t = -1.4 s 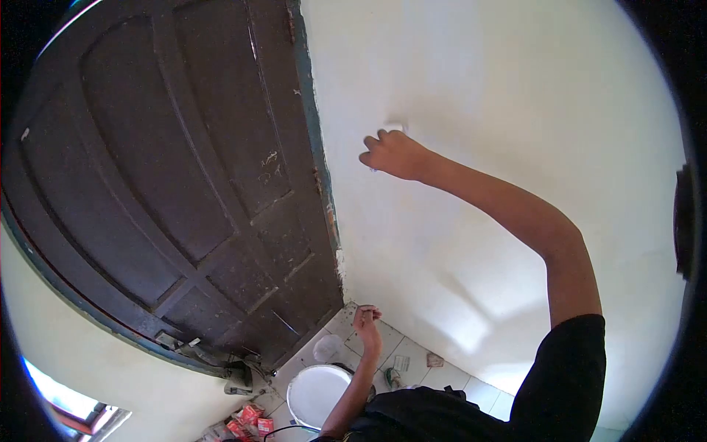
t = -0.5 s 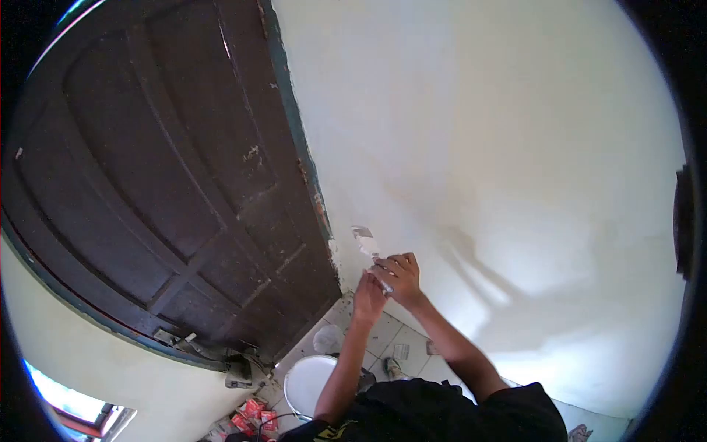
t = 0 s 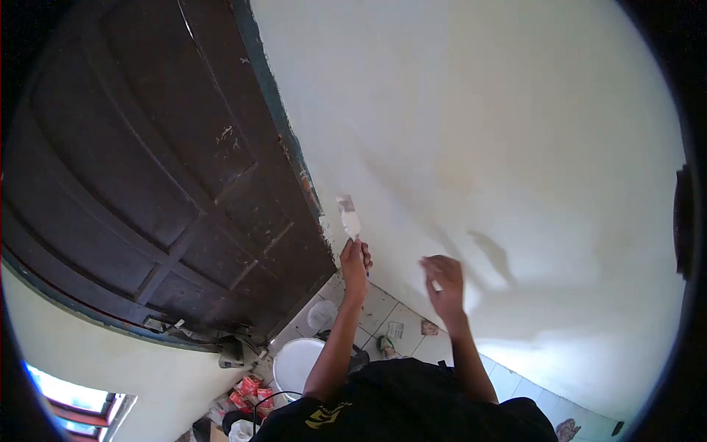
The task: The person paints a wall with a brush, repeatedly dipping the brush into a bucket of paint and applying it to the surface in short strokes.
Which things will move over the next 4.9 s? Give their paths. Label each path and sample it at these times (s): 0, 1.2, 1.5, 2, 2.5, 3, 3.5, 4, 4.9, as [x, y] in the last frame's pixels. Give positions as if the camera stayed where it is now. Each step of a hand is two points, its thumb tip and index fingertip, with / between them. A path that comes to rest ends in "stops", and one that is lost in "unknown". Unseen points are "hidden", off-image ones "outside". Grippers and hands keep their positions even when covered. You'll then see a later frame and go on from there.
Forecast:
paint brush: [351, 224] [386, 195] [389, 212] [364, 167] [363, 173] [400, 221] [348, 162] [413, 208] [321, 158]
left hand: [359, 242]/[362, 235] [394, 218]/[383, 205] [380, 233]/[375, 222] [357, 185]/[354, 177] [368, 197]/[364, 192] [386, 239]/[388, 232] [349, 179]/[344, 172] [409, 230]/[402, 219] [336, 170]/[331, 165]
right hand: [431, 276]/[425, 265] [486, 230]/[480, 225] [486, 230]/[480, 225] [487, 230]/[481, 226] [486, 231]/[481, 227] [486, 230]/[480, 226] [484, 230]/[477, 225] [487, 233]/[480, 230] [485, 233]/[481, 230]

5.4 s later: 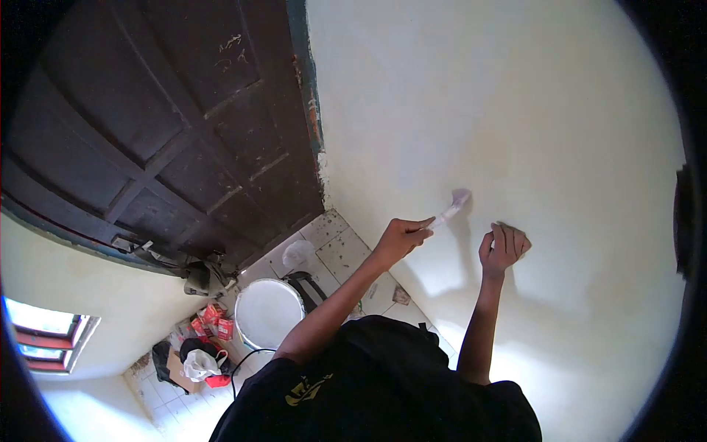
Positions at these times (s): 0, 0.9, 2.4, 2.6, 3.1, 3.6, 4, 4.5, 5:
paint brush: [450, 212] [418, 104] [397, 74] [431, 126] [401, 67] [336, 15] [365, 54] [352, 24] [344, 161]
left hand: [430, 234]/[432, 223] [411, 141]/[405, 119] [391, 106]/[392, 93] [398, 149]/[405, 140] [384, 97]/[385, 84] [343, 36]/[345, 30] [352, 73]/[359, 66] [346, 42]/[345, 32] [336, 192]/[332, 173]
right hand: [497, 230]/[494, 225] [498, 236]/[497, 231] [500, 234]/[497, 227] [500, 234]/[498, 228] [499, 232]/[497, 226] [501, 231]/[498, 225] [497, 229]/[494, 224] [495, 224]/[491, 220] [341, 242]/[341, 230]

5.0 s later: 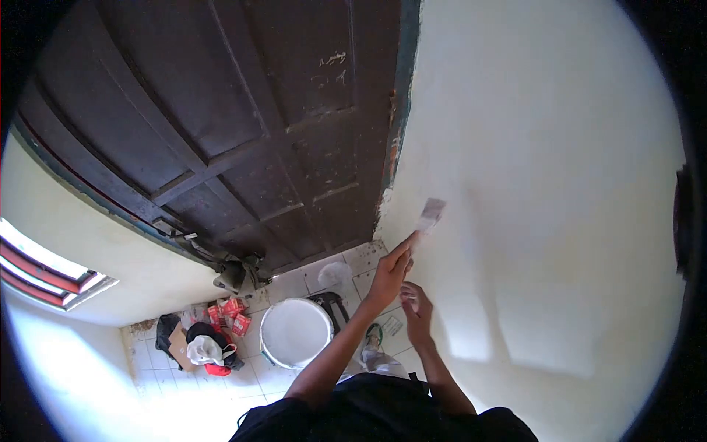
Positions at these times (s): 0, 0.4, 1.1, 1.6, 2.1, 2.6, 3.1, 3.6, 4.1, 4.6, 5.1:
paint brush: [426, 224] [355, 287] [301, 326] [294, 336] [296, 341] [290, 337] [284, 339] [292, 340] [282, 333] [288, 336] [338, 299]
left hand: [411, 254]/[412, 233] [339, 312]/[333, 284] [292, 346]/[285, 336] [248, 342]/[259, 336] [276, 360]/[270, 352] [274, 361]/[259, 351] [265, 362]/[252, 353] [263, 355]/[255, 350] [261, 359]/[254, 353] [247, 346]/[247, 343] [250, 320]/[254, 317]
right hand: [401, 300]/[403, 288] [344, 318]/[347, 304] [310, 345]/[309, 339] [303, 340]/[303, 340] [303, 342]/[305, 342] [291, 335]/[293, 335] [288, 336]/[289, 337] [295, 340]/[297, 339] [283, 332]/[285, 332] [301, 341]/[303, 337] [355, 321]/[359, 320]

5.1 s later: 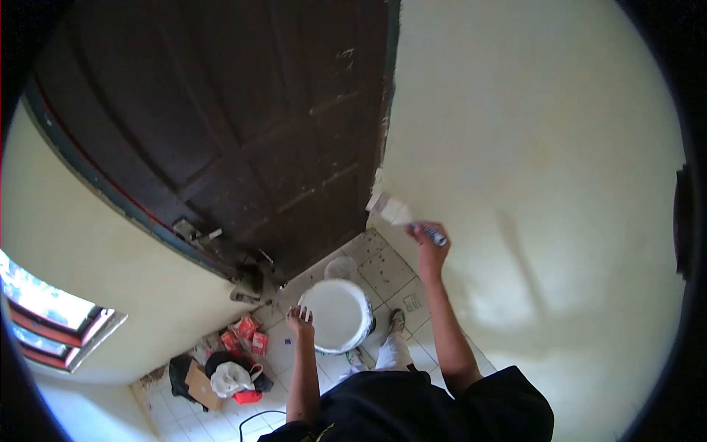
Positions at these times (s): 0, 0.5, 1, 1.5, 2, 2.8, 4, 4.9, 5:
paint brush: [400, 215] [467, 70] [446, 56] [456, 52] [424, 41] [400, 54] [418, 45] [447, 79] [426, 57]
left hand: [290, 308]/[292, 305] [325, 277]/[328, 274] [343, 251]/[343, 248] [362, 217]/[362, 216] [363, 209]/[363, 208] [340, 220]/[340, 220] [350, 222]/[350, 222] [356, 228]/[357, 228] [357, 226]/[357, 227]
right hand: [418, 229]/[422, 227] [458, 87]/[460, 83] [433, 76]/[435, 69] [446, 72]/[449, 64] [418, 60]/[417, 52] [397, 74]/[389, 64] [406, 68]/[404, 63] [432, 103]/[433, 96] [418, 84]/[417, 80]

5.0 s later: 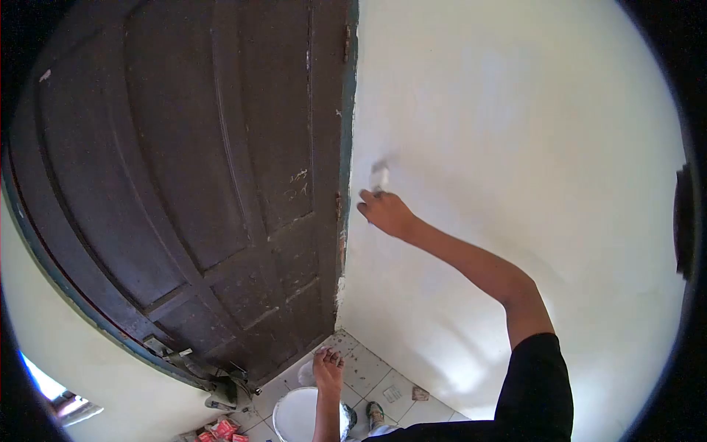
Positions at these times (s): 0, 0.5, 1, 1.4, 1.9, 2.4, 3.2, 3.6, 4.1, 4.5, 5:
paint brush: [379, 181] [415, 225] [440, 225] [440, 211] [451, 223] [473, 241] [443, 258] [439, 260] [430, 225] [433, 269] [400, 223]
left hand: [324, 352]/[324, 352] [322, 347]/[323, 346] [347, 348]/[346, 348] [355, 343]/[355, 343] [357, 342]/[357, 343] [366, 335]/[369, 335] [378, 335]/[381, 335] [369, 339]/[373, 339] [374, 334]/[376, 335] [367, 340]/[369, 339] [353, 351]/[356, 350]
right hand: [372, 212]/[370, 208] [409, 255]/[406, 251] [436, 257]/[433, 251] [437, 247]/[437, 242] [450, 253]/[450, 248] [476, 270]/[476, 267] [436, 287]/[438, 285] [433, 288]/[436, 287] [424, 251]/[422, 248] [416, 293]/[418, 290] [389, 252]/[391, 252]

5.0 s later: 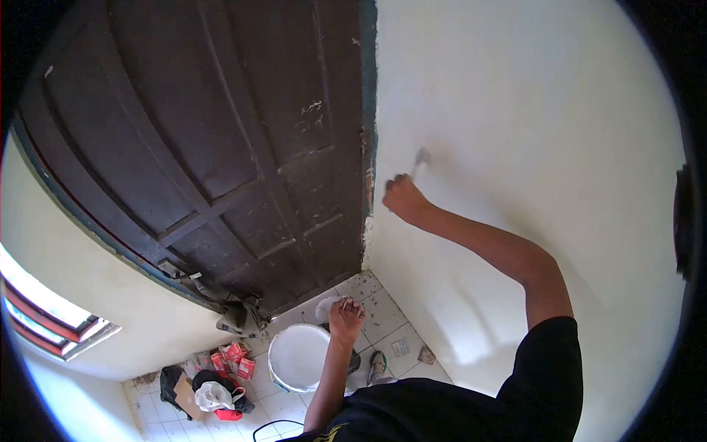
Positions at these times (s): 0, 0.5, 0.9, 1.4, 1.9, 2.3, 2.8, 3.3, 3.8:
paint brush: [418, 169] [407, 259] [348, 325] [303, 361] [292, 359] [294, 365] [297, 358] [293, 364] [297, 364]
left hand: [343, 300]/[346, 300] [313, 311]/[317, 307] [268, 338]/[275, 330] [266, 375]/[261, 367] [272, 372]/[262, 363] [272, 374]/[264, 366] [273, 374]/[266, 369] stops
right hand: [399, 200]/[401, 201] [415, 260]/[414, 258] [370, 331]/[370, 330] [318, 361]/[321, 360] [296, 356]/[296, 357] [297, 364]/[298, 364] [301, 360]/[305, 360] [294, 362]/[299, 364] [299, 358]/[302, 358]

